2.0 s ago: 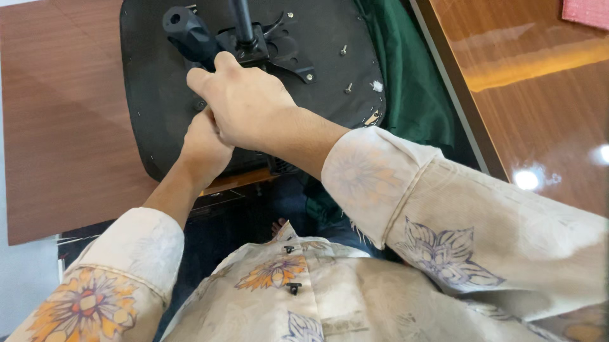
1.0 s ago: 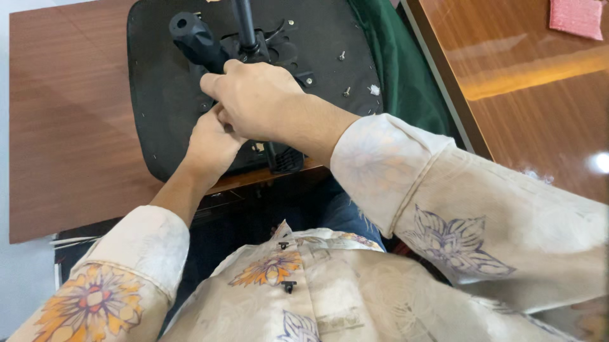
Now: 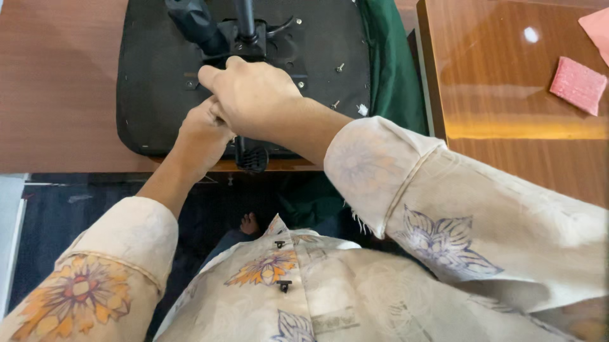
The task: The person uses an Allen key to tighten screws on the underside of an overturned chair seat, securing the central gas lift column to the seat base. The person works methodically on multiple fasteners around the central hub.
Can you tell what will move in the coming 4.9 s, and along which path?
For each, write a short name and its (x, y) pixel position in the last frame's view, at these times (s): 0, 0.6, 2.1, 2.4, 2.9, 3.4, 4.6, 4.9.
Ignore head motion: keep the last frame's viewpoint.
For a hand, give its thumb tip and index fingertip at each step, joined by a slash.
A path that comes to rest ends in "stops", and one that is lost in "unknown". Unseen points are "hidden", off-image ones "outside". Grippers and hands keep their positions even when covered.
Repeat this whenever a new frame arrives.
right hand: (221, 110)/(218, 86) (227, 111)/(217, 86) (238, 123)/(227, 91) (244, 130)/(222, 104) (242, 128)/(222, 95) (235, 118)/(234, 93) (241, 125)/(225, 91) (231, 116)/(229, 91)

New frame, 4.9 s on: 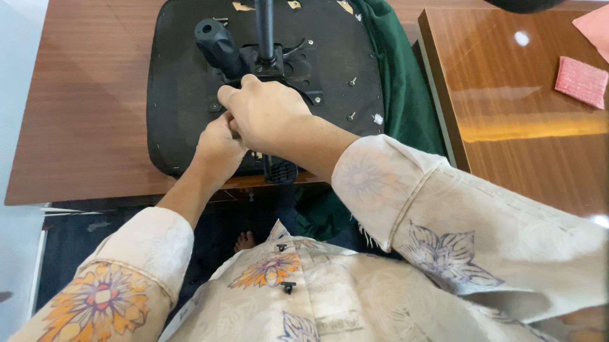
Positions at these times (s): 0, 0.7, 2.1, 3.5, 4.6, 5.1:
left hand: (250, 134)/(246, 117) (258, 137)/(253, 119) (245, 136)/(247, 125) (258, 132)/(258, 113) (258, 137)/(254, 123) (257, 133)/(256, 118)
right hand: (239, 130)/(236, 107) (242, 126)/(248, 106) (238, 139)/(229, 114) (254, 136)/(245, 110) (255, 142)/(237, 116) (248, 141)/(236, 119)

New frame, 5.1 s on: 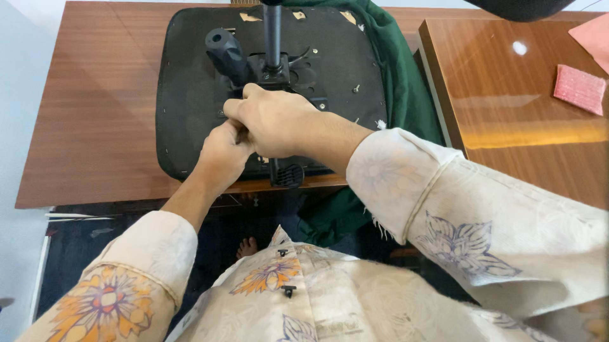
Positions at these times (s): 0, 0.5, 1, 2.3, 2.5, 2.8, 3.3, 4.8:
left hand: (261, 136)/(260, 121) (268, 135)/(268, 121) (268, 137)/(269, 122) (262, 142)/(260, 128) (263, 140)/(264, 127) (261, 147)/(264, 133) stops
right hand: (252, 143)/(240, 122) (249, 144)/(244, 121) (257, 142)/(245, 119) (248, 137)/(248, 116) (261, 152)/(249, 115) (250, 140)/(253, 122) (250, 135)/(248, 116) (249, 137)/(245, 117)

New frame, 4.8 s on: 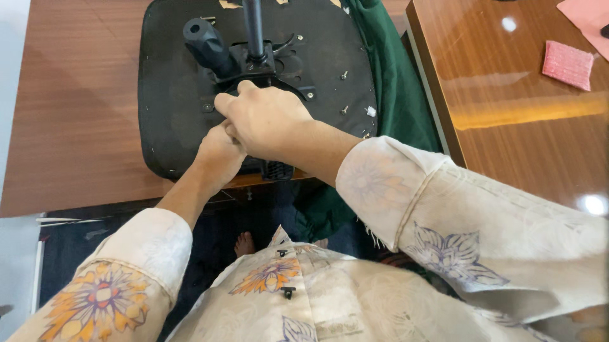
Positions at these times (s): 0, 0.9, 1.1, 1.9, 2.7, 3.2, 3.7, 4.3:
left hand: (251, 136)/(253, 130) (251, 136)/(255, 129) (252, 134)/(251, 123) (245, 136)/(249, 132) (250, 138)/(253, 123) (255, 134)/(254, 127) (246, 130)/(252, 115) (253, 132)/(252, 115)

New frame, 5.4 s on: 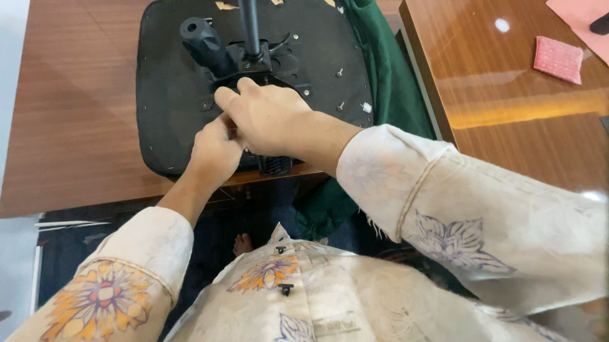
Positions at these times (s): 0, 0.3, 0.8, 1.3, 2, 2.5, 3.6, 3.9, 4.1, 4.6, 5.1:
left hand: (248, 130)/(245, 113) (249, 137)/(243, 124) (247, 139)/(239, 129) (250, 136)/(246, 129) (251, 139)/(249, 130) (248, 138)/(246, 131) (258, 137)/(253, 121) (250, 139)/(250, 124) (251, 139)/(247, 128) (248, 137)/(241, 125) (254, 138)/(252, 128)
right hand: (238, 135)/(230, 107) (240, 136)/(232, 114) (238, 138)/(225, 116) (242, 137)/(230, 116) (243, 137)/(235, 119) (242, 139)/(230, 119) (240, 142)/(233, 121) (236, 134)/(237, 117) (239, 144)/(227, 121) (240, 142)/(228, 125) (242, 142)/(232, 121)

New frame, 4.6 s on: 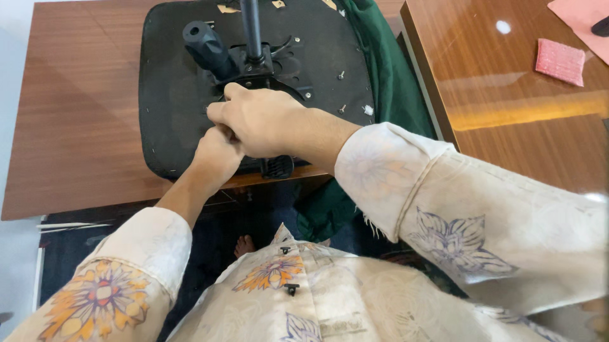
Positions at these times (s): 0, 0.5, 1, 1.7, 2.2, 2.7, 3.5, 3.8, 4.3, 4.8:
left hand: (248, 139)/(241, 127) (254, 140)/(252, 130) (250, 141)/(250, 129) (248, 140)/(247, 129) (248, 140)/(245, 124) (246, 142)/(243, 128) (243, 143)/(242, 127) (245, 138)/(246, 129) (248, 139)/(248, 120) (250, 141)/(249, 129)
right hand: (241, 144)/(228, 127) (242, 144)/(232, 123) (246, 146)/(232, 117) (234, 139)/(227, 112) (237, 143)/(232, 115) (239, 148)/(223, 112) (232, 143)/(220, 117) (230, 135)/(222, 111) (240, 131)/(236, 105) (243, 141)/(228, 112)

